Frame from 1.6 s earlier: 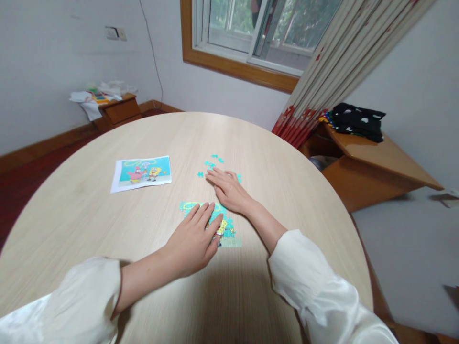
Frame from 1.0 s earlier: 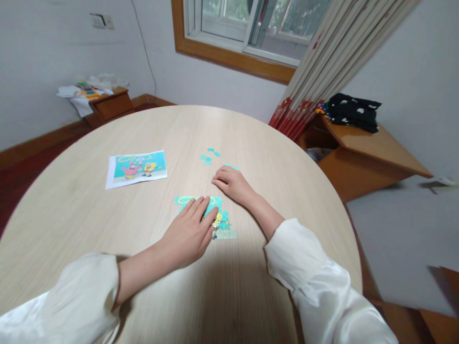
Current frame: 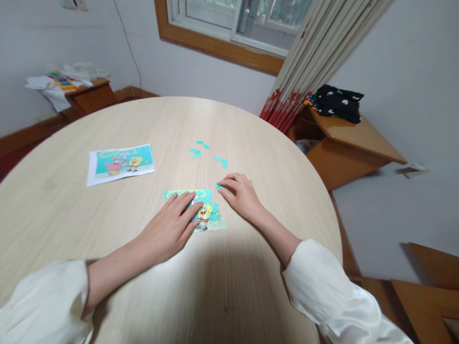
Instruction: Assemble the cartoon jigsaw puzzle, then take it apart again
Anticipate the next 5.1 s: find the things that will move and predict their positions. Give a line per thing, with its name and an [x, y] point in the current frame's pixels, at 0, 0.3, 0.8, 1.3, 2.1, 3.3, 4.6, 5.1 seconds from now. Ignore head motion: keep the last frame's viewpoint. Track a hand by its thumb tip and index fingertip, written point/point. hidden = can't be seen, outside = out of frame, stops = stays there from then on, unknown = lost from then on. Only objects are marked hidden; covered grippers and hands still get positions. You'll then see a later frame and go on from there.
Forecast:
turquoise jigsaw piece: [219, 187] [220, 190] [223, 194] [225, 208] [224, 212] [226, 212] [188, 205] [175, 208]
left hand: [198, 220]/[202, 206] [198, 220]/[202, 205] [194, 214]/[199, 202] [194, 216]/[200, 210] [202, 241]/[215, 228] [201, 238]/[214, 228] [188, 208]/[189, 206] [172, 211]/[176, 212]
right hand: [219, 189]/[216, 186] [220, 191]/[217, 189] [221, 194]/[217, 191] [220, 208]/[225, 207] [221, 213]/[223, 212] [223, 209]/[223, 211] [205, 210]/[206, 193] [192, 214]/[195, 205]

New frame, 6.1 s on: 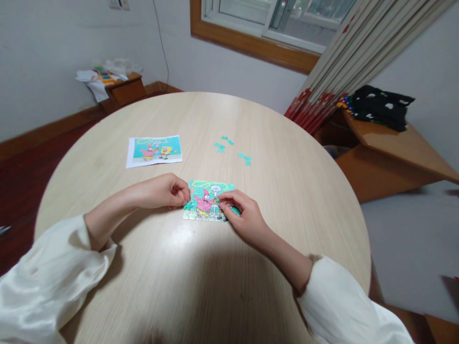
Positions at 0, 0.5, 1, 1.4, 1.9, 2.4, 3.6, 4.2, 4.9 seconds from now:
turquoise jigsaw piece: [188, 205] [189, 206] [187, 206] [198, 208] stops
turquoise jigsaw piece: [224, 139] [224, 139] [224, 139] [224, 139] [224, 139] [224, 139] [224, 139] [223, 139] [204, 177]
left hand: [180, 204]/[183, 208] [187, 205]/[182, 207] [188, 203]/[181, 205] [186, 180]/[178, 184] [186, 177]/[188, 181] [178, 178]/[186, 181] [199, 182]/[202, 180] [187, 167]/[190, 172] [202, 183]/[205, 175]
right hand: [221, 204]/[216, 202] [221, 204]/[216, 203] [222, 204]/[217, 202] [249, 182]/[244, 182] [248, 166]/[246, 158] [250, 165]/[246, 155] [242, 149]/[235, 147] [225, 141]/[225, 141] [205, 177]/[204, 172]

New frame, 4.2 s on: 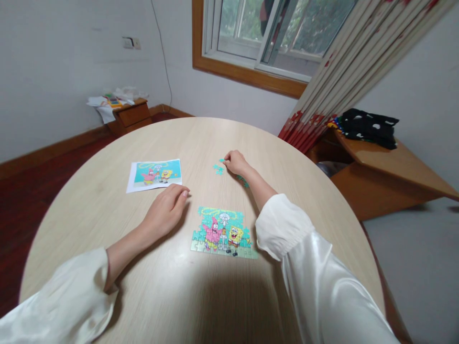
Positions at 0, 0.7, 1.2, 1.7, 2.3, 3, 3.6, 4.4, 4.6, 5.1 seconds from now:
turquoise jigsaw piece: [222, 161] [204, 202] [207, 216] [198, 220] [194, 226] [197, 225] [227, 242] [254, 241] stops
left hand: [187, 192]/[190, 195] [201, 208]/[205, 199] [207, 219]/[208, 216] [202, 223]/[201, 222] [194, 228]/[191, 228] [197, 226]/[199, 225] [224, 243]/[222, 235] [224, 280]/[239, 256] stops
right hand: [224, 162]/[224, 162] [204, 201]/[203, 197] [219, 210]/[215, 206] [254, 214]/[248, 213] [251, 215]/[244, 215] [252, 214]/[245, 214] [227, 242]/[219, 239] [250, 243]/[249, 242] [250, 240]/[247, 240] [253, 242]/[251, 229]

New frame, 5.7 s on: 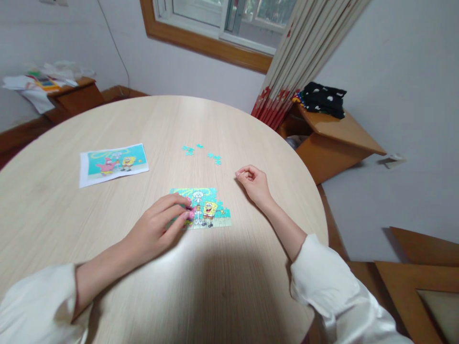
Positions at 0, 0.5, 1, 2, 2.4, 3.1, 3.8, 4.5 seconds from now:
turquoise jigsaw piece: [218, 162] [218, 163] [219, 161] [221, 166] [225, 172] [227, 202] stops
left hand: [188, 215]/[195, 218] [213, 249]/[222, 225] [228, 259]/[231, 228] [230, 264]/[233, 232] [229, 262]/[232, 233] stops
right hand: [235, 173]/[238, 175] [216, 165]/[215, 155] [220, 163]/[214, 159] [221, 167]/[219, 166] [221, 176]/[223, 173] [224, 201]/[223, 203] stops

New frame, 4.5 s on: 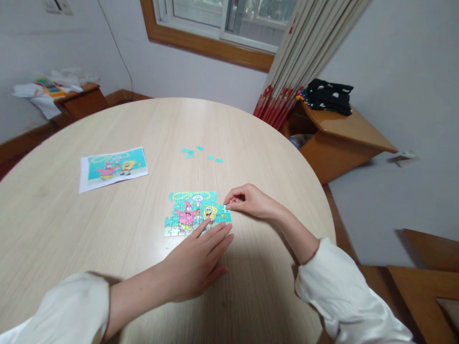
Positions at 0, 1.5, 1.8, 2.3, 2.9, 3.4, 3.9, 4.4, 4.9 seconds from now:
turquoise jigsaw piece: [227, 207] [220, 200] stops
left hand: [227, 266]/[233, 238] [229, 268]/[233, 238] [229, 268]/[233, 238] [229, 268]/[233, 238] [229, 268]/[233, 238] [222, 259]/[232, 234] [223, 245]/[221, 219] [229, 240]/[222, 217] [230, 240]/[222, 217]
right hand: [223, 208]/[223, 208] [218, 199]/[215, 199] [218, 199]/[216, 200] [218, 200]/[217, 200] stops

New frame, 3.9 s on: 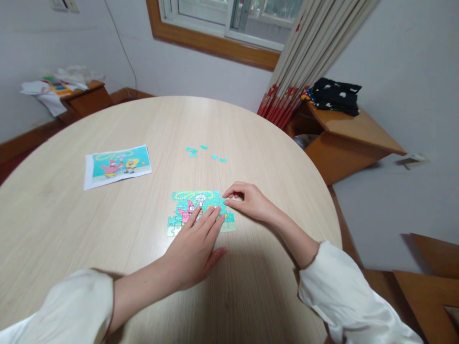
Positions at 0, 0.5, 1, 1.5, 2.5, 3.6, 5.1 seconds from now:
turquoise jigsaw piece: [189, 149] [189, 149] [189, 149] [189, 149] [189, 149] [190, 148] [220, 191]
left hand: [226, 246]/[225, 219] [232, 241]/[225, 217] [233, 240]/[225, 218] [233, 241]/[225, 218] [233, 232]/[226, 209] [235, 237]/[227, 212] [230, 236]/[227, 211]
right hand: [224, 201]/[222, 201] [223, 199]/[222, 201] [224, 199]/[223, 201] [225, 197]/[223, 201] [196, 156]/[192, 154] [187, 149]/[189, 150] [218, 196]/[223, 193]

